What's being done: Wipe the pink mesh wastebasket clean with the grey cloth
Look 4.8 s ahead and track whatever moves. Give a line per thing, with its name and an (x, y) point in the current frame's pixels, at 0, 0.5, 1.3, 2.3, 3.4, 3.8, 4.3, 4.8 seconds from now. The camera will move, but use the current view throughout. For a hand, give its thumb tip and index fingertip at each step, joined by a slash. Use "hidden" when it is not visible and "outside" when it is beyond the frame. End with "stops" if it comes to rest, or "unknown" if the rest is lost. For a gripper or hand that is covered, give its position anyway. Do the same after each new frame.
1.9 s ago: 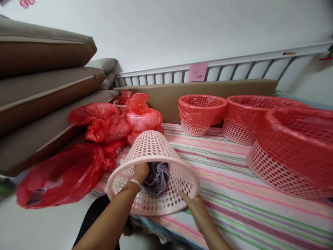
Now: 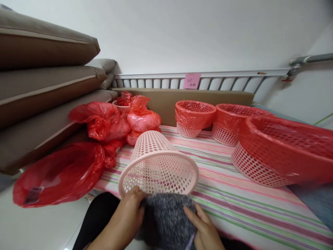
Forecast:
pink mesh wastebasket: (157, 165) (155, 169) (152, 167) (153, 166) (154, 166) (155, 166) (151, 169) (158, 166)
grey cloth: (166, 221) (158, 178) (156, 163) (160, 159) (165, 168) (167, 172) (159, 160) (158, 159)
left hand: (144, 202)/(155, 198) (163, 178)/(153, 166) (158, 156)/(160, 151) (165, 149)/(163, 145) unknown
right hand: (185, 203)/(181, 194) (185, 192)/(186, 189) (178, 184)/(175, 181) (177, 184)/(174, 179) (184, 175)/(181, 171) (184, 174)/(181, 172) (182, 176)/(178, 175) (186, 171)/(183, 170)

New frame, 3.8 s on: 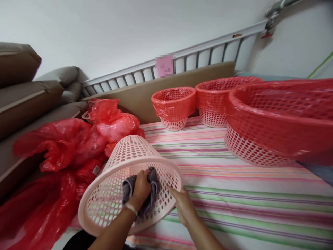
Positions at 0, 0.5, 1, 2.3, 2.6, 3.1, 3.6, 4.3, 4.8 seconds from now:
pink mesh wastebasket: (132, 185) (127, 191) (135, 185) (136, 182) (139, 181) (134, 185) (134, 183) (137, 183) (139, 182)
grey cloth: (143, 192) (135, 175) (138, 173) (140, 173) (153, 212) (135, 176) (138, 175) (152, 217) (151, 219)
left hand: (147, 181)/(152, 174) (145, 163)/(144, 158) (142, 165)/(145, 157) (145, 166)/(144, 159) (156, 203)/(159, 189) (140, 168)/(140, 158) (142, 169)/(145, 161) (160, 210)/(165, 200) (160, 210)/(165, 202)
right hand: (167, 186)/(166, 181) (165, 190)/(163, 186) (168, 182)/(168, 178) (167, 186)/(167, 180) (167, 187)/(167, 181) (167, 185)/(168, 179) (167, 184)/(168, 178) (168, 183)/(169, 177) (170, 175)/(171, 172)

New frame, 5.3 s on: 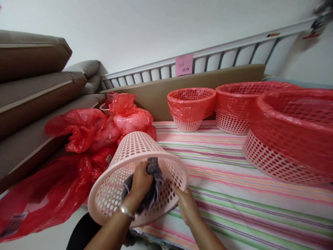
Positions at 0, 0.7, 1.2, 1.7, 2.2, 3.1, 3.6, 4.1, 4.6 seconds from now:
pink mesh wastebasket: (138, 180) (138, 178) (137, 179) (139, 174) (141, 178) (142, 175) (145, 175) (144, 171) (144, 174)
grey cloth: (145, 185) (150, 196) (144, 174) (141, 164) (154, 203) (144, 168) (152, 202) (144, 161) hidden
left hand: (149, 172)/(151, 164) (156, 187)/(157, 178) (147, 165)/(147, 156) (149, 157)/(146, 154) (162, 197)/(167, 188) (149, 161)/(151, 157) (156, 189)/(163, 183) (152, 156)/(150, 152) unknown
right hand: (172, 183)/(171, 177) (169, 182)/(169, 176) (172, 180)/(172, 175) (169, 182)/(169, 175) (172, 179)/(173, 174) (173, 177)/(172, 172) (177, 176)/(177, 169) (172, 183)/(171, 174) (172, 182)/(171, 175)

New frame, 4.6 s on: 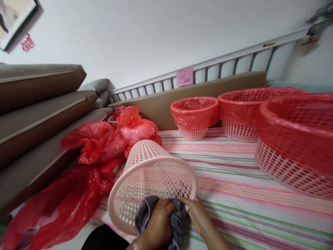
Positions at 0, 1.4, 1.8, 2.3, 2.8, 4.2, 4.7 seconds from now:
grey cloth: hidden hidden (150, 173) (153, 180) (159, 213) (166, 220) (165, 221)
right hand: (180, 194)/(179, 186) (185, 188)/(183, 183) (181, 195)/(178, 187) (180, 195)/(179, 185) (181, 192)/(180, 185) (179, 194)/(180, 186) (184, 186)/(184, 182)

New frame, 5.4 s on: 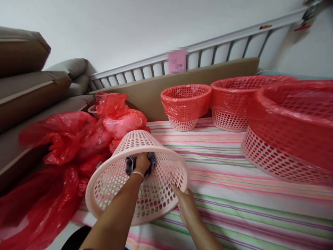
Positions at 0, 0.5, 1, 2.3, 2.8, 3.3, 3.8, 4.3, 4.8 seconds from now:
pink mesh wastebasket: (138, 178) (140, 179) (139, 178) (145, 175) (143, 179) (137, 175) (140, 174) stops
grey cloth: (141, 164) (154, 222) (144, 163) (146, 164) (153, 213) (141, 161) (145, 168) (147, 179) hidden
left hand: (151, 157)/(149, 154) (162, 215)/(170, 209) (151, 159)/(150, 152) (156, 155)/(154, 152) (164, 213)/(167, 211) (146, 155)/(147, 148) (152, 170)/(153, 163) (153, 176)/(157, 171) unknown
right hand: (171, 184)/(170, 179) (172, 185)/(172, 178) (174, 181)/(173, 176) (173, 184)/(175, 176) (175, 183)/(176, 174) (171, 184)/(171, 179) stops

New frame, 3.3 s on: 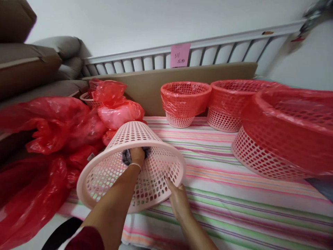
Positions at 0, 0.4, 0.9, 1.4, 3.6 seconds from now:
grey cloth: (136, 154) (140, 161) (141, 172) hidden hidden
left hand: (142, 148)/(143, 141) (147, 163)/(148, 156) (148, 169)/(152, 164) unknown

